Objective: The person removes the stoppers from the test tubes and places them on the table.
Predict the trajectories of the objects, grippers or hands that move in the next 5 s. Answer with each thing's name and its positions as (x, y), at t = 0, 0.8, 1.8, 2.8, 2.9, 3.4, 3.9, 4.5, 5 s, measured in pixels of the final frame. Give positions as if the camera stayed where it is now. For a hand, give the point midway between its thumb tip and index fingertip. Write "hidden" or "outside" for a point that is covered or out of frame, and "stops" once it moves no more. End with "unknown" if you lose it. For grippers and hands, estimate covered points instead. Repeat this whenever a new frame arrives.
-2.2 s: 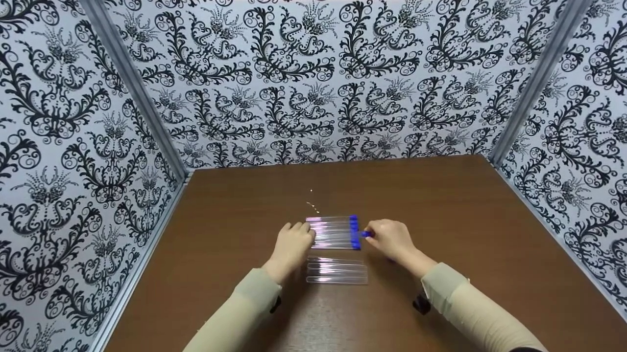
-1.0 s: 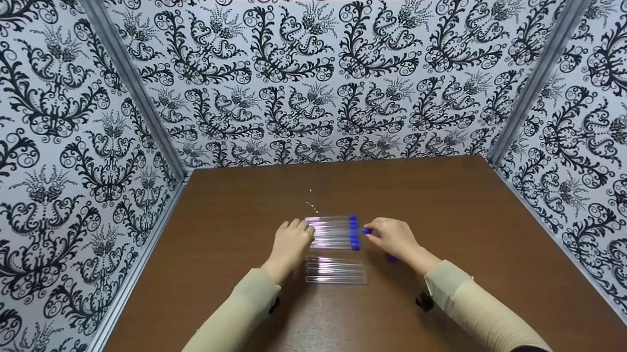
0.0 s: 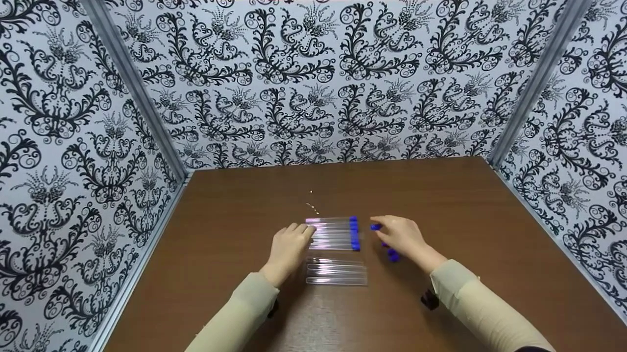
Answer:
clear test tube: (334, 235) (334, 240) (334, 245) (334, 248) (334, 248) (334, 250) stops
left hand: (312, 237) (313, 244) (315, 249) (314, 251) (314, 252) (315, 253) (316, 254) (315, 255) (307, 253)
right hand: (376, 228) (386, 229) (384, 231) (384, 233) (384, 233) (385, 232) (382, 235) (367, 248) (364, 251)

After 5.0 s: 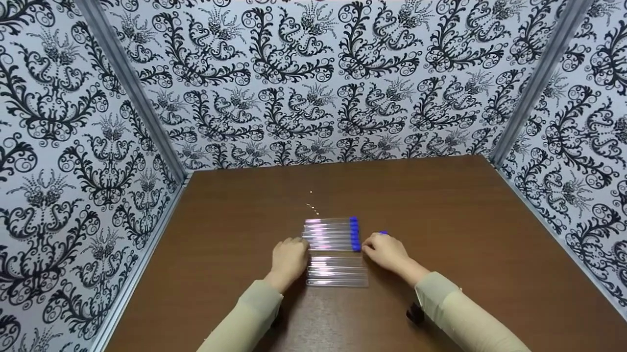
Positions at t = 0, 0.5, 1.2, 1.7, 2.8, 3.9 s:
blue stopper: (357, 248) (357, 248) (360, 245) (362, 236) stops
clear test tube: (329, 248) (329, 248) (331, 243) (332, 236) stops
left hand: (307, 255) (302, 253) (304, 245) (304, 240) (309, 235) (311, 234)
right hand: (364, 252) (363, 253) (363, 252) (366, 241) (366, 230) (367, 234)

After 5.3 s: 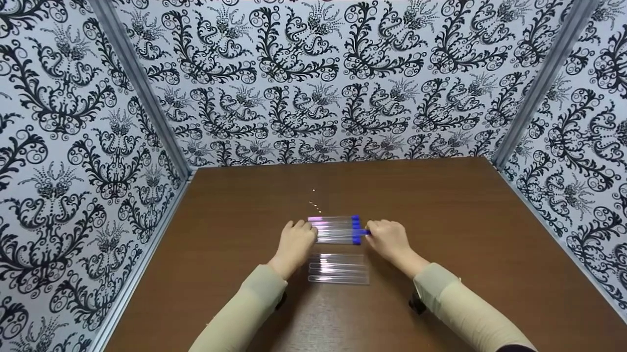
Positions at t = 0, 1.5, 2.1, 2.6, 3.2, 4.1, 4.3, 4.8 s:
blue stopper: (367, 232) (370, 228) (368, 229) (367, 227) (370, 226) (386, 220) stops
right hand: (371, 234) (374, 231) (371, 232) (367, 230) (373, 229) (387, 220) stops

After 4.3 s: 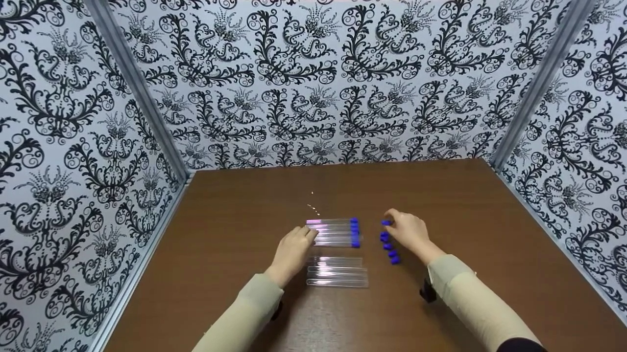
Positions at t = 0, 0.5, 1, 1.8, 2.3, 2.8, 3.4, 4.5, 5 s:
clear test tube: (335, 237) (335, 240) (334, 242) (334, 244) (335, 246) (334, 248) (335, 250) stops
left hand: (316, 240) (315, 246) (314, 246) (313, 248) (314, 249) (314, 252) (311, 254) (306, 254) (305, 246)
right hand: (387, 225) (386, 227) (385, 227) (386, 227) (382, 229) (366, 243) (364, 250) stops

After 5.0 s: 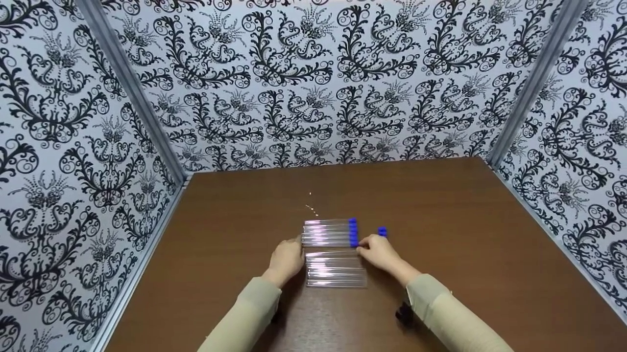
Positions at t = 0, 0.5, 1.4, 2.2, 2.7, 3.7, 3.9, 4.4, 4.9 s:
blue stopper: (354, 244) (354, 244) (360, 233) (361, 229) (360, 229) (360, 225) (360, 225) (363, 230) (364, 231)
clear test tube: (327, 244) (327, 244) (331, 233) (331, 231) (330, 229) (332, 227) (331, 227) (333, 231) (334, 232)
left hand: (304, 247) (307, 250) (308, 237) (308, 233) (306, 231) (308, 229) (307, 229) (310, 233) (311, 235)
right hand: (361, 251) (360, 251) (367, 239) (364, 232) (361, 233) (361, 227) (361, 228) (366, 233) (368, 233)

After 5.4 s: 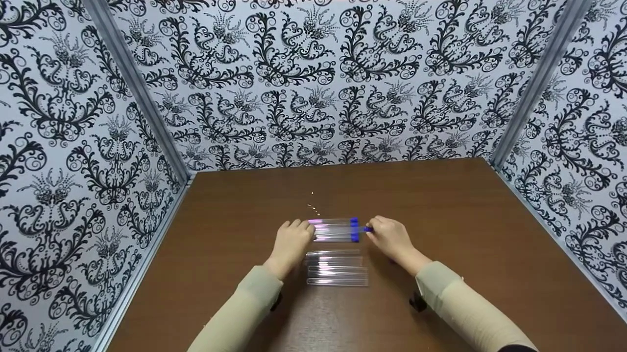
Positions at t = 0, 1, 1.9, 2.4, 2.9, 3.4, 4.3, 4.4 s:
blue stopper: (367, 229) (366, 225) (371, 222) (381, 217) (382, 217) (382, 219) stops
right hand: (370, 233) (368, 228) (373, 226) (382, 220) stops

